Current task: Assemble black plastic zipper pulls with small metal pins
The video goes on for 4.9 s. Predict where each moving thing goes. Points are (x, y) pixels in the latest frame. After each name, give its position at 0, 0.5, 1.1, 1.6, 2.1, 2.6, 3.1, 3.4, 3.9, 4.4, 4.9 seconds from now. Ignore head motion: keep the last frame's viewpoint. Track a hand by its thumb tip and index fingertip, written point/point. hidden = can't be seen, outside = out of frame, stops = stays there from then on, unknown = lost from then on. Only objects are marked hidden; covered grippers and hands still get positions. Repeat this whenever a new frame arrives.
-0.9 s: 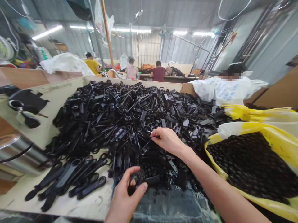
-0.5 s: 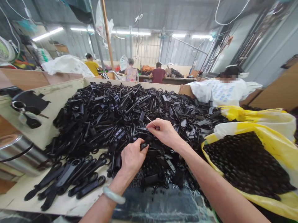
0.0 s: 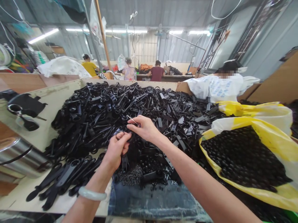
black plastic zipper pull with loop: (120, 134) (113, 136) (105, 143) (119, 156) (136, 171) (138, 166) (141, 161) (142, 159) (142, 159) (140, 169) (125, 215)
thin metal pin: (132, 120) (136, 126) (128, 133) (152, 113) hidden hidden hidden hidden hidden hidden (161, 155)
left hand: (131, 133)/(127, 140) (115, 131)/(112, 135) (109, 138)/(106, 141) unknown
right hand: (129, 125)/(128, 124) (131, 131)/(130, 129) (129, 138)/(127, 131) (148, 120)/(149, 117) (149, 132)/(151, 128) (154, 124)/(152, 122) (148, 115)/(149, 111) (149, 127)/(150, 122) (154, 141)/(151, 137) (153, 152)/(150, 145) (159, 151)/(158, 151)

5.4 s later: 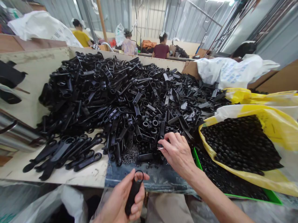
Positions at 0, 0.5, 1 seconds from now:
black plastic zipper pull with loop: (134, 193) (144, 201) (145, 202)
thin metal pin: (160, 148) (164, 212) (190, 222)
small black plastic ring: hidden (154, 188) (160, 190)
left hand: (138, 168)/(148, 178) (153, 173)/(153, 186) (150, 173)/(157, 186)
right hand: (162, 144)/(160, 143) (154, 191)/(150, 185) (163, 200)/(160, 198)

